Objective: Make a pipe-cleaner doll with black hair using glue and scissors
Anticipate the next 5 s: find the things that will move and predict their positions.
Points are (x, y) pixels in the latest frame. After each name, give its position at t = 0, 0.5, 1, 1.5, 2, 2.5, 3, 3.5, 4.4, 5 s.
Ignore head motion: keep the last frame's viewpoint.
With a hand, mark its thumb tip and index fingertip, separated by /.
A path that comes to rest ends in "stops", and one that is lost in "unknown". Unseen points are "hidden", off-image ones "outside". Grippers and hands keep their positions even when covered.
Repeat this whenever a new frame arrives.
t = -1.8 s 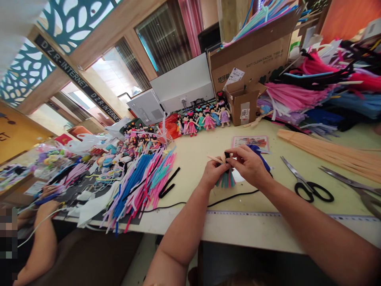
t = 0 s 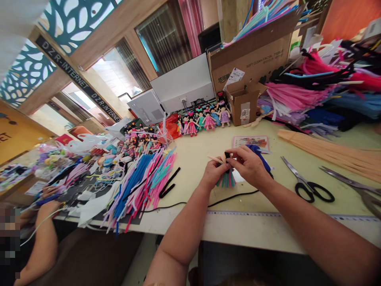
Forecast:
pipe-cleaner doll with teal and pink skirt and black hair: (226, 171) (226, 171) (226, 170) (226, 171) (226, 172) (226, 171) (226, 171) (228, 172) (225, 169) (214, 161)
left hand: (232, 164)/(231, 162) (232, 164)/(231, 163) (232, 164)/(232, 163) (225, 157)/(231, 161) (224, 156)/(231, 163) (224, 156)/(231, 161) (222, 155)/(230, 160) (228, 162)/(234, 163) (220, 154)/(232, 157) (207, 149)/(217, 152)
right hand: (228, 159)/(225, 154) (228, 159)/(225, 154) (229, 159)/(225, 154) (228, 158)/(226, 150) (228, 160)/(225, 153) (226, 162)/(225, 151) (229, 161)/(225, 150) (230, 159)/(226, 151) (238, 148)/(233, 145) (292, 128)/(292, 122)

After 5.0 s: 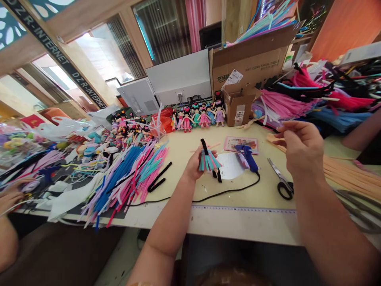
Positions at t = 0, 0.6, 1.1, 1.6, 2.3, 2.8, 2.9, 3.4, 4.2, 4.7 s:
blue hot glue gun: (246, 154) (250, 149) (254, 146) (243, 149) stops
left hand: (202, 146)/(211, 149) (200, 147)/(203, 144) (204, 149)/(207, 148) (212, 152)/(213, 153) (214, 159)/(213, 152) stops

